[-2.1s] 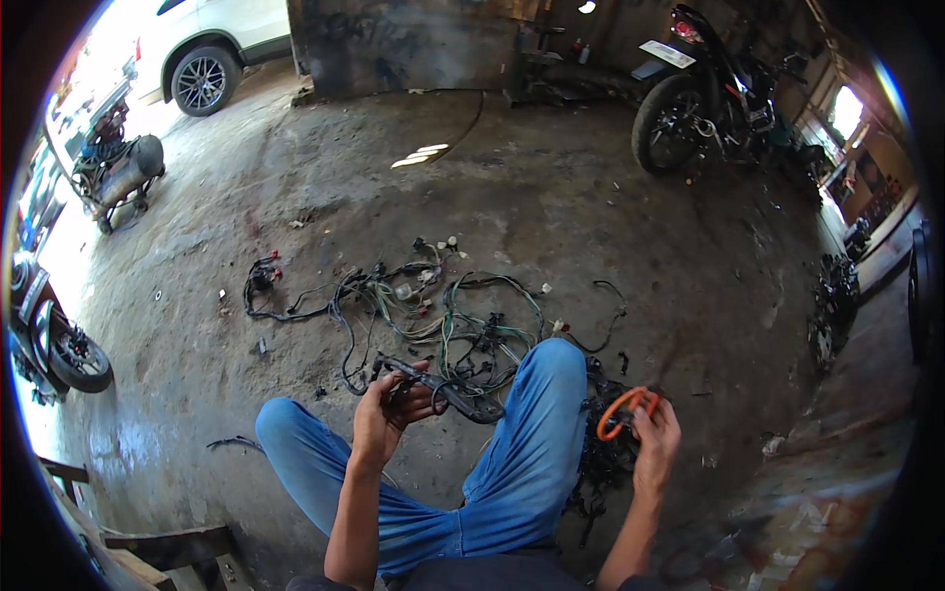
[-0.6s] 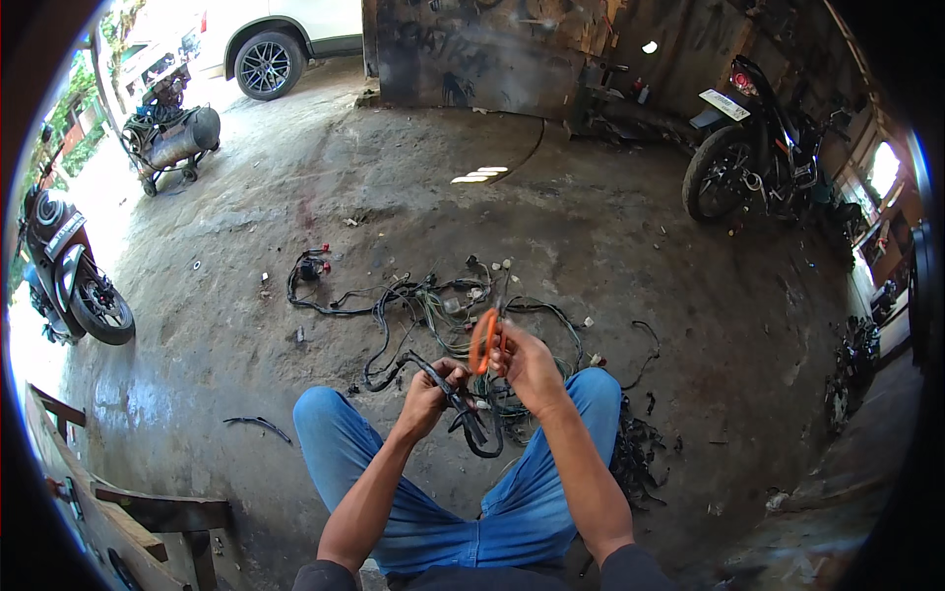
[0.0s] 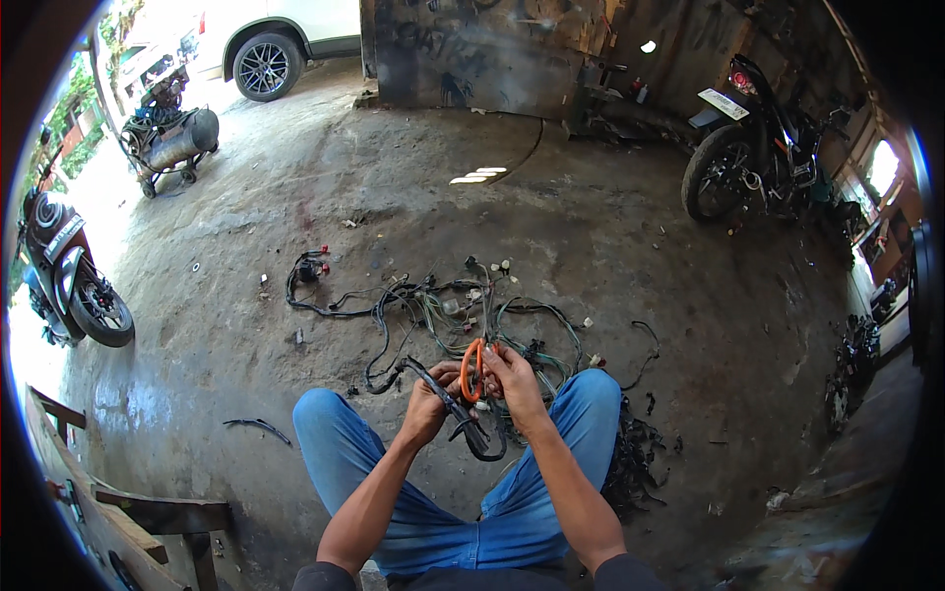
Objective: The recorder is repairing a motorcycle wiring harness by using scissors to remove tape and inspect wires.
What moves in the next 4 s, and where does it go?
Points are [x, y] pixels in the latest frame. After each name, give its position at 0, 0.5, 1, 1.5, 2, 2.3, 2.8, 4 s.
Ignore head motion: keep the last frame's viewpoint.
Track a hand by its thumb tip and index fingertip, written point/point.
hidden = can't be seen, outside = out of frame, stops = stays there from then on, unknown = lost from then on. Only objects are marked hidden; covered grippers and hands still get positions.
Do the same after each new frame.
orange-handled scissors: [483, 352] [527, 343] [561, 340] [501, 383] [552, 367] [699, 380] [647, 435] [542, 421]
motorcycle wiring harness: [450, 402] [453, 402] [445, 401] [450, 404] [446, 402] [436, 401] [473, 391] [484, 410]
left hand: [463, 381]/[470, 366] [467, 382]/[467, 376] [450, 376]/[457, 384] [464, 381]/[475, 385] [457, 379]/[477, 383] [427, 388]/[427, 380] [468, 402]/[491, 379] [469, 403]/[483, 401]
right hand: [490, 348]/[481, 357] [542, 340]/[517, 357] [582, 336]/[551, 350] [475, 414]/[492, 372] [528, 380]/[552, 363] [683, 384]/[687, 377] [618, 448]/[637, 432] [509, 437]/[527, 420]

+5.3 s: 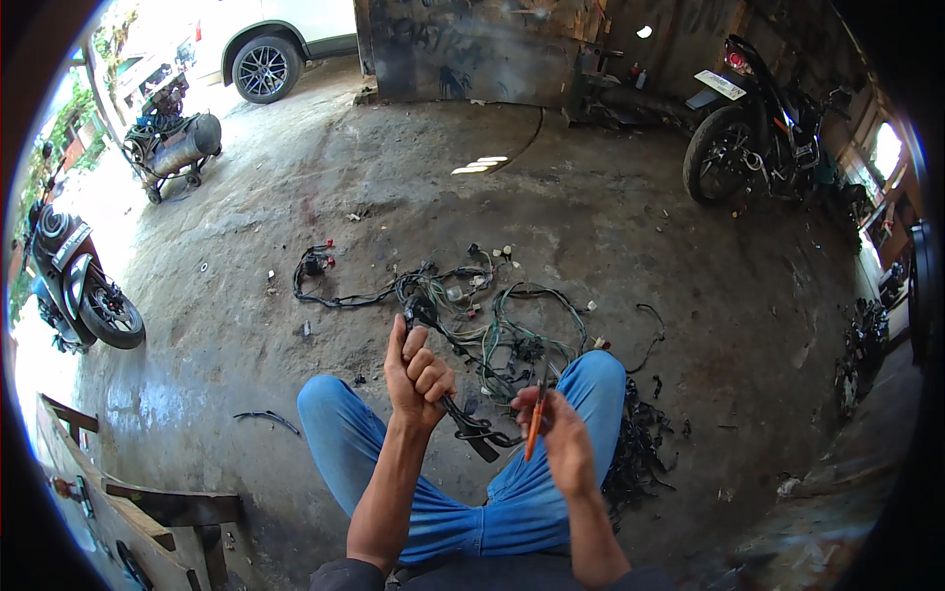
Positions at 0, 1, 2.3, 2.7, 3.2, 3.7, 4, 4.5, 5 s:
orange-handled scissors: [539, 409] [511, 475] [508, 469] [514, 461] [590, 393] [508, 476] [507, 468] stops
motorcycle wiring harness: [437, 387] [451, 393] [460, 394] [474, 381] [429, 386] [439, 386] [453, 382] stops
left hand: [395, 322]/[404, 360] [430, 306]/[435, 343] [439, 314]/[444, 350] [445, 324]/[464, 360] [413, 322]/[415, 363] [418, 308]/[418, 351] [418, 311]/[428, 350] [419, 313]/[438, 347] [422, 314]/[442, 348]
right hand: [536, 426]/[531, 403] [489, 506]/[526, 464] [480, 489]/[518, 460] [487, 467]/[518, 453] [593, 391]/[566, 414] [487, 495]/[511, 466] [480, 485]/[515, 453] [500, 477]/[525, 456] [503, 476]/[527, 453]

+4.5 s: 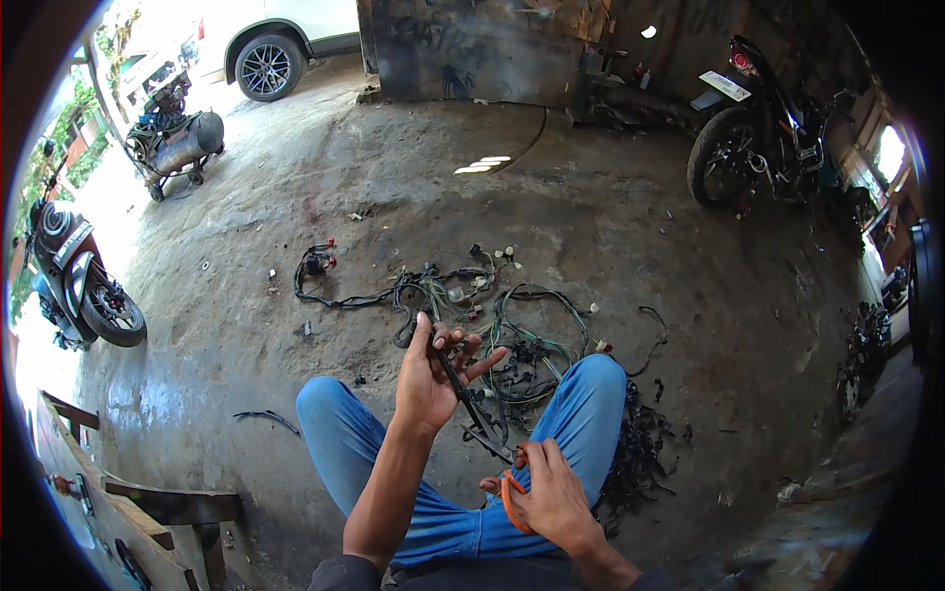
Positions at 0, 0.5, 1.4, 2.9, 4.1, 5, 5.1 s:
orange-handled scissors: [509, 471] [511, 473] [497, 463] [529, 449] [550, 405] [554, 413] [554, 413]
motorcycle wiring harness: [456, 386] [457, 387] [460, 388] [502, 385] [491, 370] stops
left hand: [419, 315]/[438, 350] [422, 317]/[441, 351] [427, 334]/[456, 359] [504, 407]/[502, 383] [459, 386]/[462, 370] [471, 405]/[462, 427] [466, 439]/[450, 449]
right hand: [499, 482]/[525, 460] [502, 480]/[527, 457] [465, 468]/[499, 457] [506, 437]/[513, 454] [523, 407]/[535, 404] [529, 413]/[542, 410] [529, 412]/[542, 410]

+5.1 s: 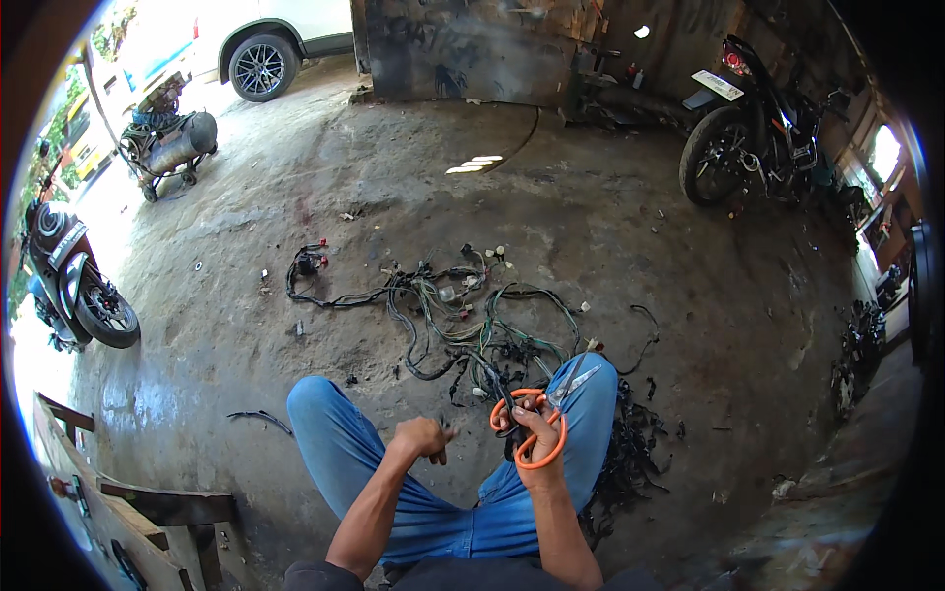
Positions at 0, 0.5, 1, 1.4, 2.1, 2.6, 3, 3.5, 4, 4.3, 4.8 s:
orange-handled scissors: [543, 411] [543, 411] [519, 429] [526, 444] [500, 470] [497, 471] [498, 471] [497, 470] [502, 471] [498, 470] [503, 455]
motorcycle wiring harness: [484, 369] [487, 370] [479, 373] [445, 379] [449, 381] [453, 382] [461, 388] [462, 391] [465, 390] [464, 393] [473, 393]
left hand: [457, 438]/[442, 448] [465, 396]/[468, 412] [430, 334]/[444, 322] [402, 324]/[413, 320] [402, 322]/[416, 325] [418, 328]/[425, 335] [427, 338]/[434, 344] [432, 346]/[441, 349] [437, 341]/[449, 345] [435, 347]/[445, 349] [445, 353]/[453, 357]
right hand: [519, 410]/[532, 408] [518, 412]/[528, 411] [515, 422]/[513, 421] [499, 446]/[513, 444] [467, 475]/[510, 469] [466, 471]/[506, 468] [466, 469]/[507, 466] [468, 462]/[504, 472] [473, 455]/[496, 482] [480, 454]/[488, 485] [485, 436]/[492, 464]

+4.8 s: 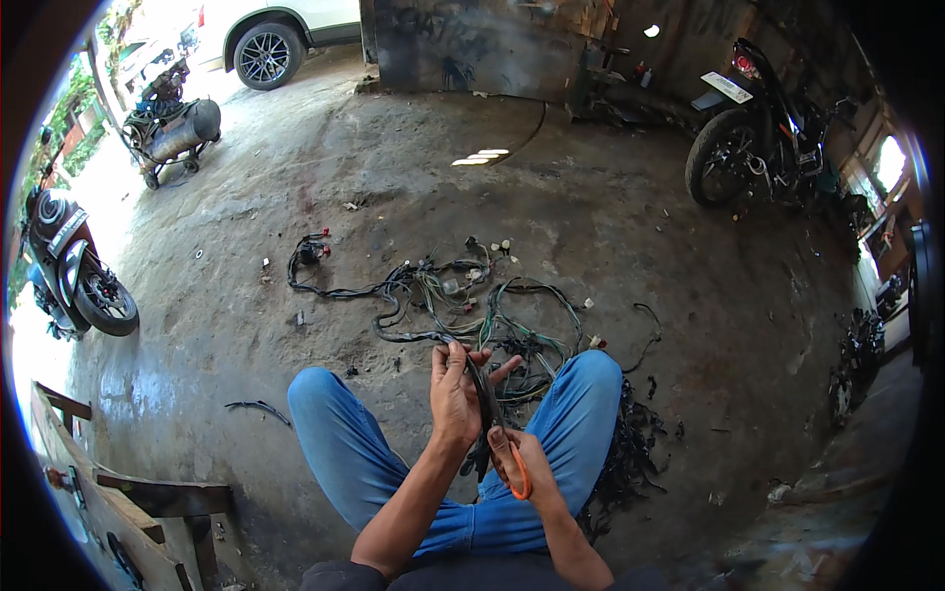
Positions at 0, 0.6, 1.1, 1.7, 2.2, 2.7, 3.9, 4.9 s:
orange-handled scissors: [508, 451] [503, 469] [503, 472] [522, 432] [542, 420] [538, 415] [525, 392] [544, 399]
motorcycle wiring harness: [480, 387] [453, 384] [458, 384] [479, 379] [491, 375] [488, 376] [475, 373] [493, 356]
left hand: [453, 346]/[462, 350] [413, 331]/[428, 341] [418, 333]/[430, 341] [444, 339]/[455, 341] [499, 384]/[506, 384] [500, 398]/[504, 382] [471, 386]/[478, 390] [464, 401]/[451, 397]
right hand: [491, 431]/[496, 460] [473, 471]/[513, 461] [481, 472]/[514, 463] [486, 426]/[510, 425] [511, 414]/[523, 415] [506, 405]/[523, 406] [495, 386]/[501, 391] [516, 389]/[528, 399]

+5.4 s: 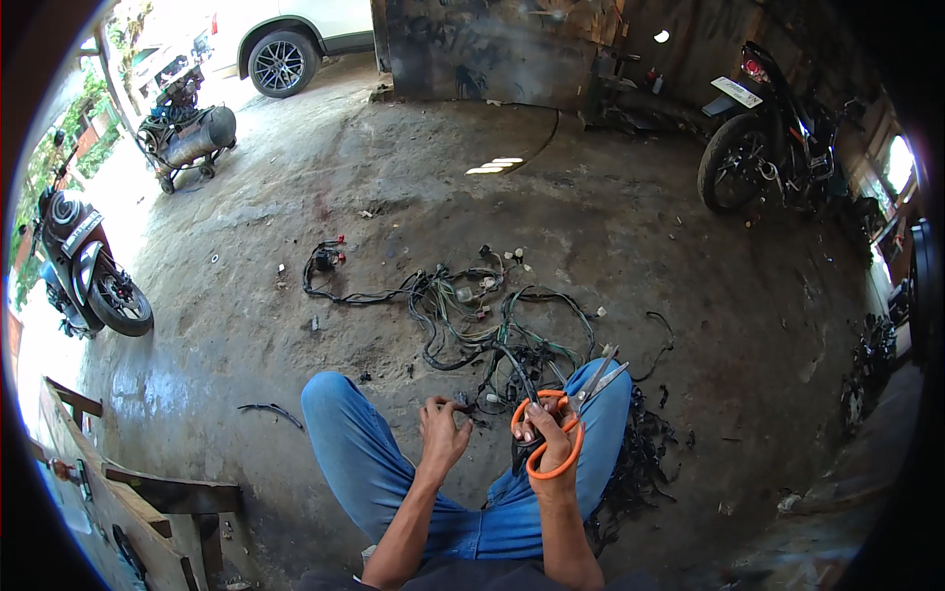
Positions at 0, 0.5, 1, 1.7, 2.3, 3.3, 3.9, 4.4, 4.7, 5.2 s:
orange-handled scissors: [561, 414] [571, 417] [567, 419] [563, 423] [567, 423] [530, 436] [509, 433] [529, 424] [546, 429] [550, 435]
motorcycle wiring harness: [514, 365] [527, 368] [521, 369] [519, 374] [524, 374] [447, 371] [449, 360] [479, 389] stops
left hand: [470, 411]/[462, 413] [469, 411]/[467, 425] [481, 384]/[479, 415] [484, 412]/[478, 410] [476, 404]/[465, 414] [399, 262]/[408, 281] [391, 282]/[406, 284] [475, 399]/[493, 395] [465, 383]/[476, 378] [466, 384]/[483, 379]
right hand: [536, 406]/[549, 416] [544, 410]/[560, 416] [540, 412]/[555, 416] [534, 419]/[549, 421] [537, 420]/[553, 422] [514, 429]/[521, 437] [498, 420]/[504, 433] [509, 418]/[506, 419] [508, 440]/[523, 425] [506, 450]/[530, 430]

